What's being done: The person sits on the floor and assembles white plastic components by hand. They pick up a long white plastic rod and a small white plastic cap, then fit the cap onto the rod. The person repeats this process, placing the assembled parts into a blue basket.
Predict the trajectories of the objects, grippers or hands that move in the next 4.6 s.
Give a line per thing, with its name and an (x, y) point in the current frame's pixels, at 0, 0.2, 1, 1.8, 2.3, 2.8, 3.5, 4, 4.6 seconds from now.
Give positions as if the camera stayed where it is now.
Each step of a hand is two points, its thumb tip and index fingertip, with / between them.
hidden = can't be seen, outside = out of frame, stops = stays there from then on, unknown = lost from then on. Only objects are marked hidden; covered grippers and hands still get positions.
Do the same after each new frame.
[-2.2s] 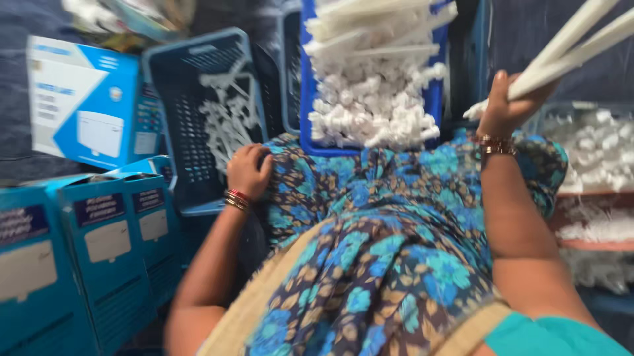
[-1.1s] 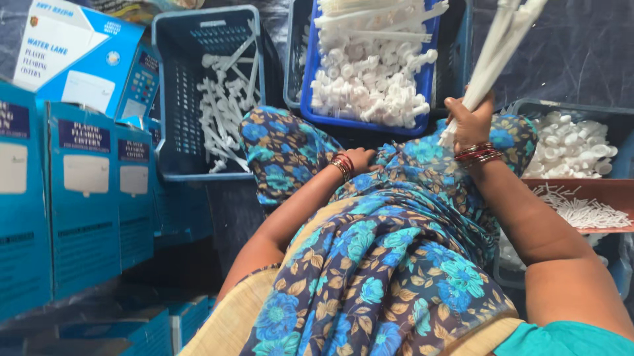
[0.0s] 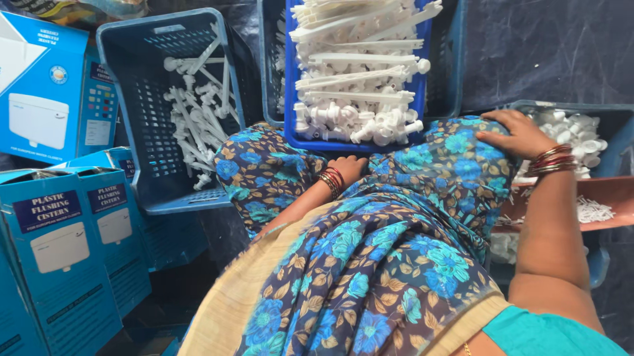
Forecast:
long white plastic rod: (355, 96) (355, 96) (355, 96) (391, 83) (478, 106) (427, 166) (410, 182) (417, 174) (431, 171)
small white plastic cap: hidden hidden hidden hidden (354, 117) (349, 155) (355, 178) (360, 173) (365, 173)
left hand: (372, 178)/(365, 163) (371, 177)/(367, 162) (372, 172)/(366, 154) (369, 163)/(356, 149) (367, 136)/(359, 114) (353, 166)/(352, 144) (369, 186)/(364, 165) (370, 182)/(367, 161) (373, 182)/(366, 164)
right hand: (480, 137)/(485, 113) (479, 131)/(481, 123) (569, 97)/(573, 87) (427, 64)/(433, 60) (544, 87)/(516, 64) (393, 166)/(390, 136) (370, 183)/(372, 164) (373, 176)/(373, 159) (374, 179)/(375, 162)

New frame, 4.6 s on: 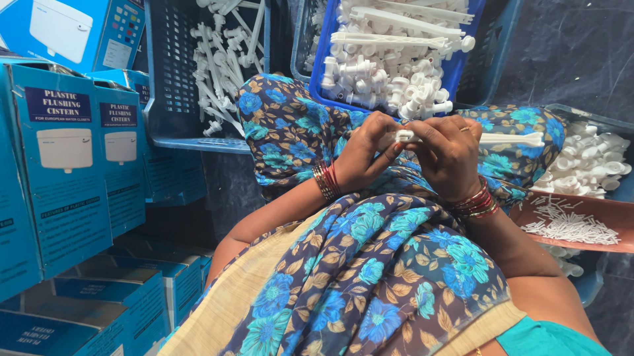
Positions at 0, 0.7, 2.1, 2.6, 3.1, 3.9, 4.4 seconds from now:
long white plastic rod: (472, 137) (454, 65) (445, 72) (454, 65) (459, 67) stops
small white plastic cap: (395, 136) (372, 82) (368, 91) (376, 91) (379, 93) (387, 92) (387, 93)
tiny white plastic pin: hidden hidden hidden (543, 99) (386, 91) stops
left hand: (402, 147)/(399, 126) (374, 80)/(378, 75) (365, 85)/(369, 83) (379, 77)/(382, 80) (382, 79)/(384, 84) (389, 80)/(392, 81) (389, 81)/(392, 81)
right hand: (404, 144)/(409, 125) (524, 114)/(556, 90) (518, 196)/(520, 201) (540, 105)/(545, 100) (387, 97)/(392, 95) stops

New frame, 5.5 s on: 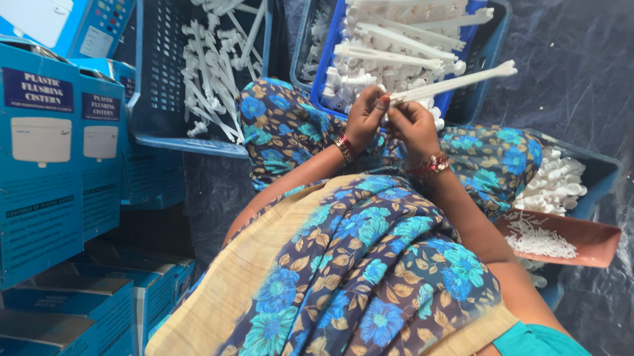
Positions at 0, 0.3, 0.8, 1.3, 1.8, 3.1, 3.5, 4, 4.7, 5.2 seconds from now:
long white plastic rod: (452, 83) (456, 126) (447, 142) (445, 143) (440, 146) (211, 69) stops
small white plastic cap: (384, 102) (393, 113) (392, 115) (385, 129) (382, 140) hidden hidden hidden hidden hidden
long white plastic rod: (388, 57) (388, 57) (388, 57) (388, 57) (388, 57) (407, 48) (443, 45) (396, 76) (401, 98) (429, 118)
small white plastic cap: hidden hidden hidden hidden hidden hidden (347, 89) (372, 102) (362, 96) (372, 104)
left hand: (390, 98)/(389, 99) (389, 109)/(389, 109) (391, 118)/(390, 111) (389, 147)/(390, 118) (379, 159)/(387, 129) (317, 97)/(304, 78) (351, 101)/(346, 88) (371, 99)/(375, 87) (370, 103)/(367, 87) (378, 115)/(377, 95)
right hand: (390, 113)/(390, 114) (383, 129)/(404, 103) (383, 126)/(403, 119) (395, 143)/(399, 122) (388, 150)/(394, 133) (435, 68)/(435, 51) (452, 76)/(467, 68) (391, 116)/(386, 112) (410, 110)/(407, 97) (400, 116)/(402, 101)

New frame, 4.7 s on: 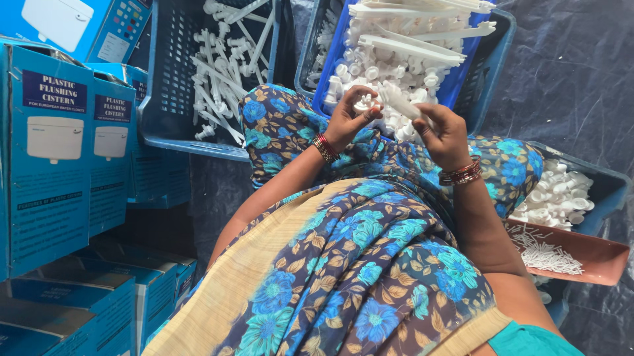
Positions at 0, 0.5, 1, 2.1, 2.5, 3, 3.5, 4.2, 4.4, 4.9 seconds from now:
long white plastic rod: (408, 107) (436, 128) (441, 126) (449, 129) (447, 129) (448, 130) (447, 131) (451, 127) (450, 125) (457, 121)
small white plastic cap: (369, 104) (378, 113) (384, 115) (387, 120) (387, 120) (388, 120) (391, 119) stops
left hand: (376, 111)/(374, 95) (384, 124)/(383, 104) (388, 123)/(388, 107) (393, 127)/(396, 110) (395, 127)/(398, 109) (393, 127)/(395, 111) (395, 125)/(393, 110) stops
right hand: (416, 120)/(414, 106) (405, 125)/(408, 111) (409, 127)/(407, 109) (403, 128)/(402, 111) (403, 127)/(404, 110) (403, 127)/(403, 111) (404, 127)/(401, 109) (402, 124)/(400, 107) stops

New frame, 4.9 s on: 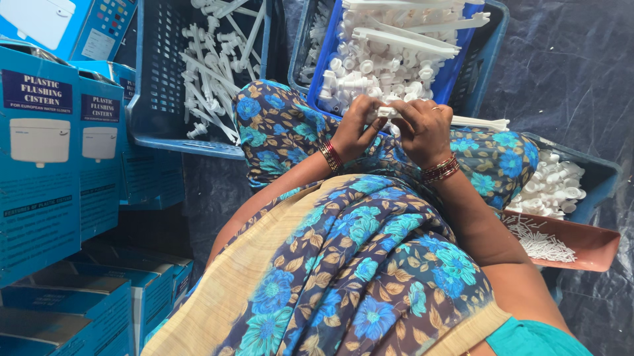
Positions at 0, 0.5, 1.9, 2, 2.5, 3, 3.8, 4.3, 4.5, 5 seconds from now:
long white plastic rod: (447, 119) (456, 112) (434, 70) (432, 67) (423, 59) (403, 62) (381, 51) (383, 56) (386, 62) (423, 74)
small white plastic cap: (384, 115) (387, 114) (360, 114) (359, 113) (357, 112) (351, 111) (327, 120) (332, 117) (337, 118) (355, 116)
tiny white plastic pin: hidden hidden hidden hidden hidden hidden hidden (508, 243) (522, 235) (528, 180)
left hand: (384, 120)/(381, 105) (385, 115)/(388, 102) (356, 100)/(362, 102) (355, 98)/(362, 101) (350, 95)/(356, 98) (342, 94)/(352, 95) (318, 100)/(330, 103) (322, 96)/(333, 97) (327, 99)/(336, 98) (349, 102)/(357, 104)
right hand: (392, 120)/(392, 104) (394, 118)/(394, 103) (488, 216)/(493, 221) (486, 217)/(491, 223) (499, 213)/(506, 213) (493, 212)/(499, 212) (513, 242)/(529, 238) (517, 235)/(526, 231) (532, 229)/(537, 228) (524, 183)/(529, 176)

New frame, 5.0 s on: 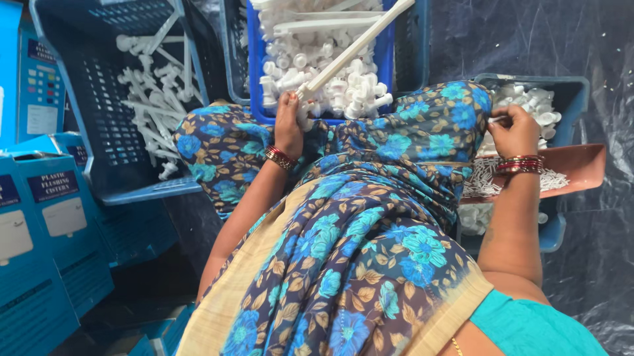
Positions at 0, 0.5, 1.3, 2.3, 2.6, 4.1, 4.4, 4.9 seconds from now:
long white plastic rod: (357, 46) (381, 47) (391, 61) (383, 64) (386, 65) (351, 44) (109, 81) (155, 134)
small white plastic cap: (304, 109) (321, 107) (332, 106) (333, 106) (334, 105) (303, 92) (183, 85) hidden
tiny white plastic pin: (494, 120) (375, 97) (331, 104) (337, 105) (338, 104) hidden hidden hidden
left hand: (293, 97)/(302, 96) (313, 93)/(320, 95) (324, 95)/(331, 95) (329, 105)/(328, 97) (333, 107)/(331, 96) (290, 96)/(292, 89) (228, 84)/(188, 94) (284, 78)/(275, 67)
right hand: (491, 124)/(494, 115) (376, 100)/(377, 96) (333, 111)/(334, 106) (341, 108)/(339, 109) (341, 106)/(339, 107) (342, 93)/(356, 64) (365, 70)/(370, 56) (341, 45)/(334, 5)

